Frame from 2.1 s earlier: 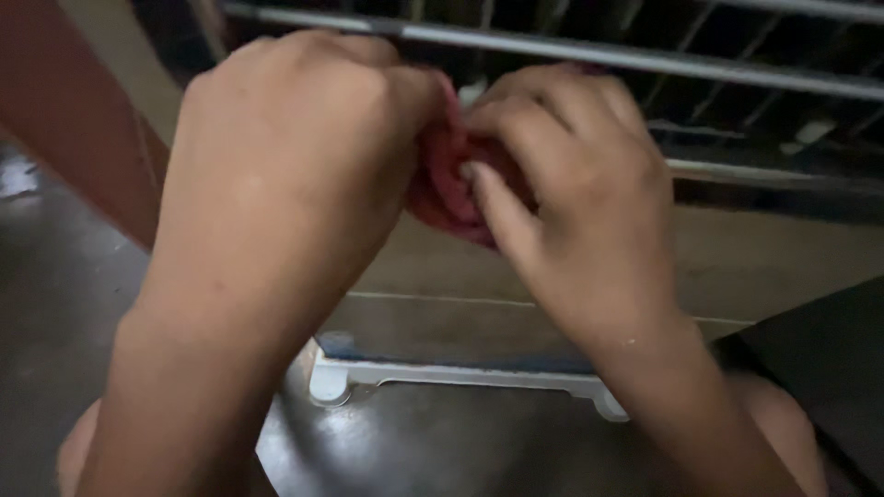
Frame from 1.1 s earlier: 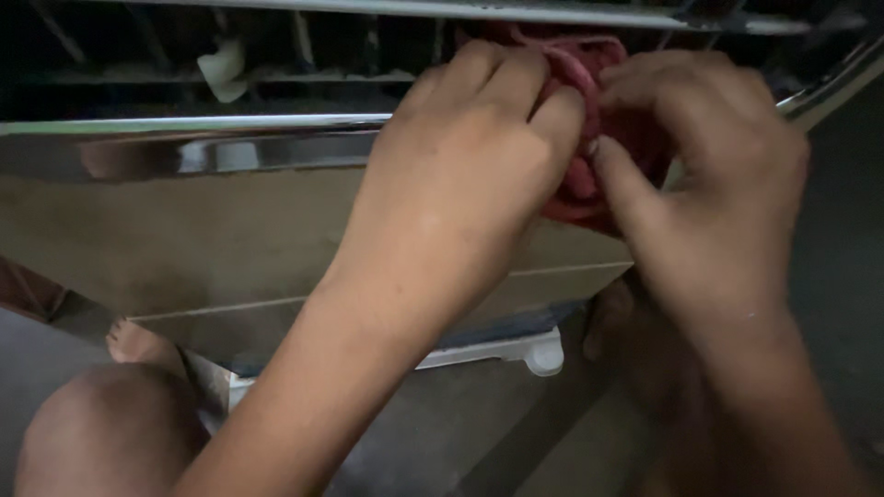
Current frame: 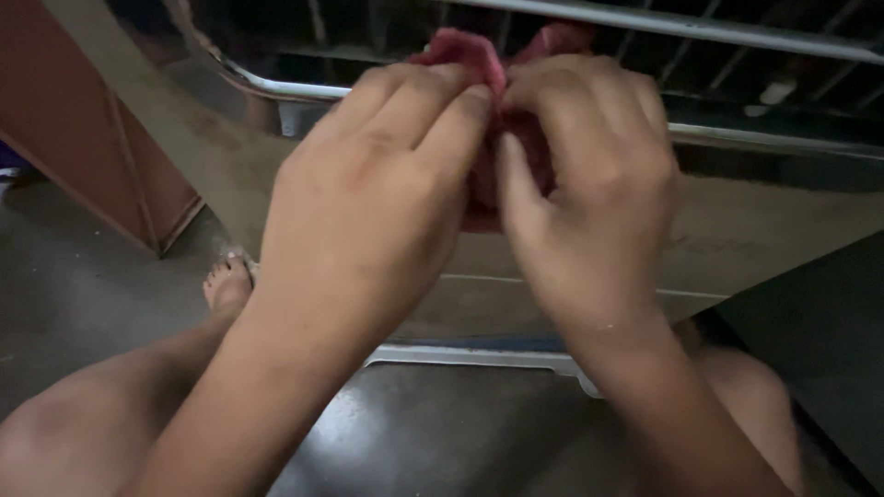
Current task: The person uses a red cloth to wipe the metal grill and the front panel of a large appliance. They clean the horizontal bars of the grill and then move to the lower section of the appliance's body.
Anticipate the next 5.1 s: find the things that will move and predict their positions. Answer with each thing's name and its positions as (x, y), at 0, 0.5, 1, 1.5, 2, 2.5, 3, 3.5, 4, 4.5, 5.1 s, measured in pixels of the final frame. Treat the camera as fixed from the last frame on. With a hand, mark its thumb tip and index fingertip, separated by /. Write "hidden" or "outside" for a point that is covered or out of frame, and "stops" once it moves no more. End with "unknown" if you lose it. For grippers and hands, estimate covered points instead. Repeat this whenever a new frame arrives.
red cloth: (495, 121) (478, 126) (653, 153) (715, 174) (598, 131) (530, 132) (693, 170) (739, 166) (545, 148) (472, 162) (687, 160)
left hand: (461, 158)/(482, 86) (447, 138)/(454, 102) (607, 146)/(611, 113) (683, 151)/(680, 135) (569, 135)/(576, 112) (452, 110)/(463, 79) (611, 161)/(618, 145) (659, 164)/(685, 147) (513, 100)/(503, 94) (428, 91)/(424, 92) (579, 173)/(638, 93)
right hand: (517, 138)/(517, 114) (511, 144)/(505, 111) (679, 172)/(682, 126) (724, 180)/(738, 150) (622, 143)/(639, 113) (595, 111)/(620, 89) (773, 163)/(799, 135) (816, 175)/(856, 152) (560, 131)/(573, 106) (503, 147)/(515, 106) (767, 135)/(787, 101)

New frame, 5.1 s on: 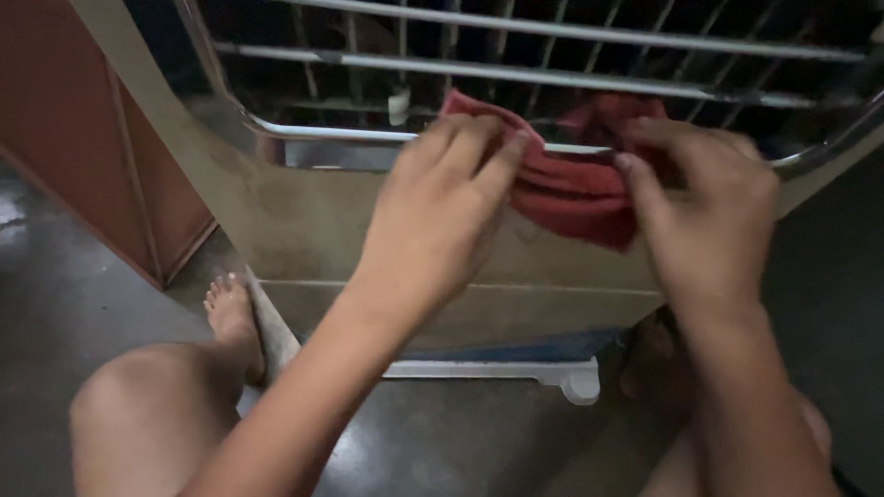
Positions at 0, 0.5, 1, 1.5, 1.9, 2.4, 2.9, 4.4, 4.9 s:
red cloth: (569, 177) (594, 183) (428, 152) (399, 156) (579, 198) (603, 74) (554, 79) (535, 94) (536, 80)
left hand: (492, 189)/(520, 132) (504, 180)/(532, 131) (406, 176)/(418, 126) (385, 204)/(385, 137) (488, 192)/(502, 134) (539, 20)/outside (508, 36)/outside (473, 62)/(477, 41) (473, 39)/(481, 25)
right hand: (627, 158)/(636, 133) (668, 179)/(690, 153) (448, 189)/(439, 143) (428, 189)/(420, 151) (643, 187)/(655, 152) (654, 74)/(700, 3) (579, 71)/(591, 6) (566, 93)/outside (562, 87)/outside

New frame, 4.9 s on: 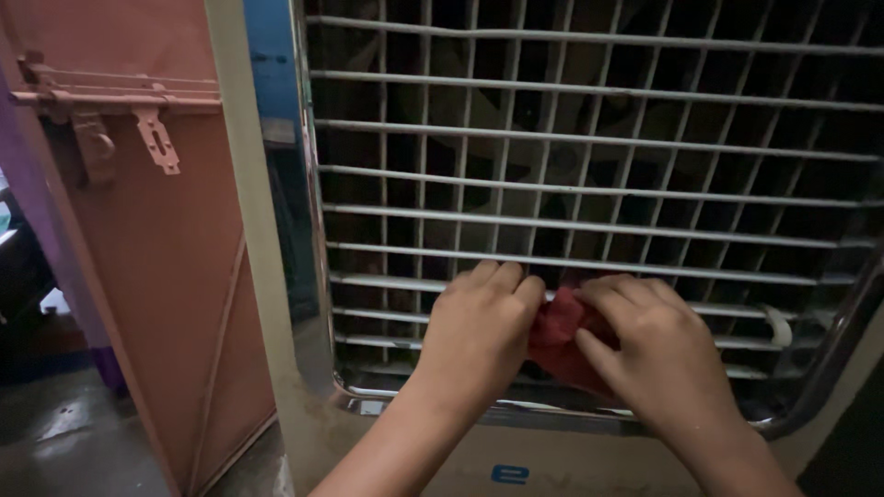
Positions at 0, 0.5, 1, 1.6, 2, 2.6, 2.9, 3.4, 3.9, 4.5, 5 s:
red cloth: (564, 334) (568, 333) (584, 338) (726, 334) (719, 351) (503, 323) (469, 330) (558, 393) (499, 397) (364, 354) (521, 391)
left hand: (526, 313)/(530, 306) (526, 305)/(532, 298) (549, 314)/(559, 303) (708, 355)/(714, 339) (685, 366)/(696, 345) (483, 333)/(495, 307) (448, 330)/(457, 302) (502, 420)/(512, 383) (472, 443)/(478, 402) (349, 427)/(358, 401) (537, 459)/(531, 425)
right hand: (580, 338)/(582, 293) (584, 333)/(584, 292) (607, 332)/(608, 298) (733, 350)/(722, 330) (725, 355)/(720, 337) (518, 330)/(512, 314) (492, 335)/(488, 310) (585, 412)/(598, 385) (506, 441)/(512, 399) (365, 425)/(361, 376) (536, 471)/(527, 416)

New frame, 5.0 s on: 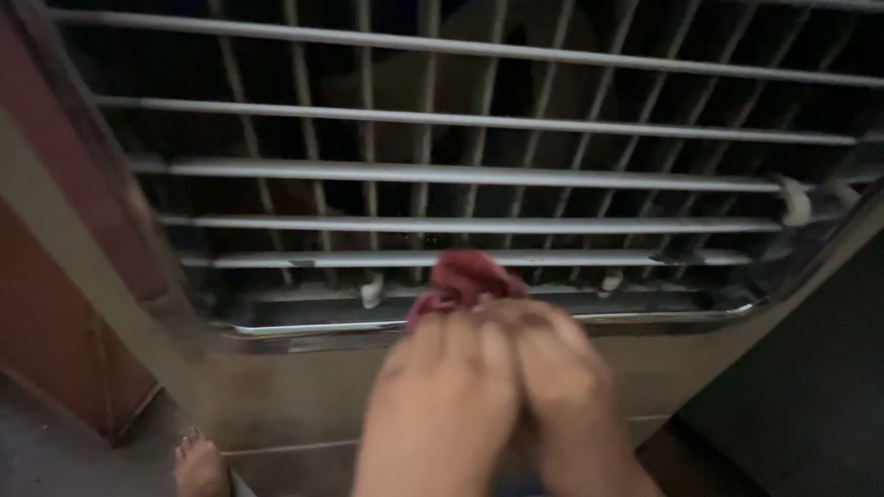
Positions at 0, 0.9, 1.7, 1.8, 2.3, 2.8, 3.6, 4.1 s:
red cloth: (467, 287) (633, 288) (319, 357) (347, 337) (619, 301) (698, 316) (534, 322) (349, 347)
left hand: (486, 362)/(479, 324) (606, 371)/(616, 329) (267, 415)/(265, 338) (306, 404)/(306, 337) (585, 364)/(588, 310) (661, 365)/(672, 316) (495, 381)/(499, 321) (341, 406)/(320, 354)
right hand: (485, 380)/(474, 321) (628, 346)/(649, 302) (332, 401)/(324, 336) (367, 403)/(359, 338) (601, 361)/(620, 311) (675, 353)/(708, 316) (503, 353)/(530, 322) (335, 393)/(331, 346)

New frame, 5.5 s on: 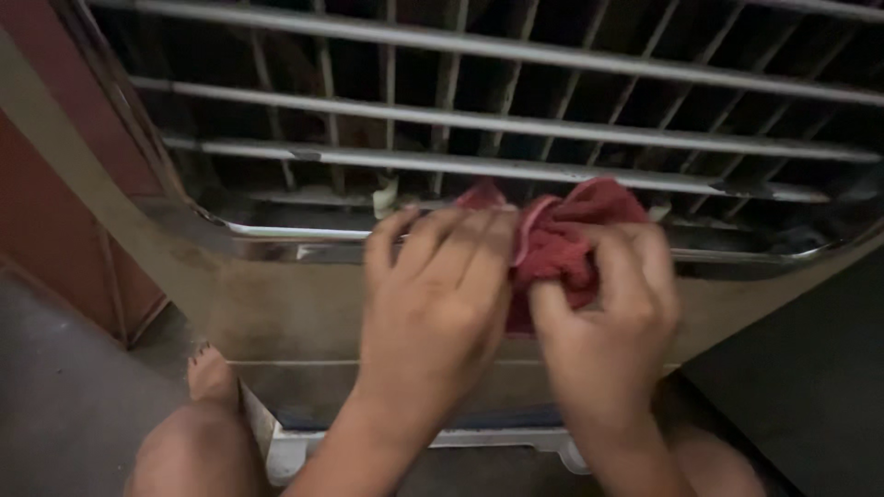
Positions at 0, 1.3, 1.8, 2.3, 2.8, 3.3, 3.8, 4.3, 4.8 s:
red cloth: (550, 248) (501, 305) (511, 300) (514, 305) (522, 307) (528, 316) (575, 309) (559, 321) (584, 318)
left hand: (500, 265)/(511, 214) (471, 344)/(492, 293) (478, 350)/(499, 294) (491, 349)/(497, 310) (504, 332)/(509, 307) (506, 340)/(513, 322) (550, 340)/(562, 308) (548, 342)/(550, 312) (556, 348)/(579, 305)
right hand: (549, 266)/(568, 228) (501, 345)/(498, 307) (510, 339)/(507, 301) (513, 345)/(510, 314) (526, 340)/(522, 310) (517, 351)/(519, 319) (572, 339)/(573, 313) (563, 351)/(565, 322) (568, 332)/(583, 311)

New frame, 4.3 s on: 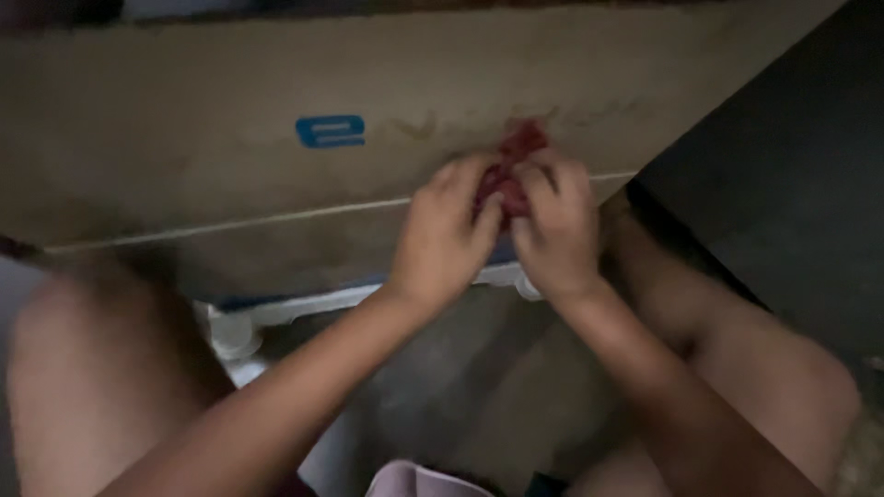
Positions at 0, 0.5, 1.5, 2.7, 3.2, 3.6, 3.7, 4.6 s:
red cloth: (511, 168) (544, 160) (592, 138) (609, 164) (630, 129) (632, 120) (632, 119) (626, 125)
left hand: (496, 197)/(496, 156) (507, 203)/(533, 137) (545, 208)/(568, 137) (568, 234)/(597, 184) (586, 212)/(622, 156) (578, 208)/(618, 153) (576, 209)/(618, 152) (577, 221)/(609, 162)
right hand: (522, 210)/(520, 169) (528, 186)/(544, 152) (553, 172)/(595, 146) (576, 189)/(606, 170) (607, 151)/(642, 146) (601, 141)/(632, 135) (598, 140)/(630, 135) (591, 146)/(629, 143)

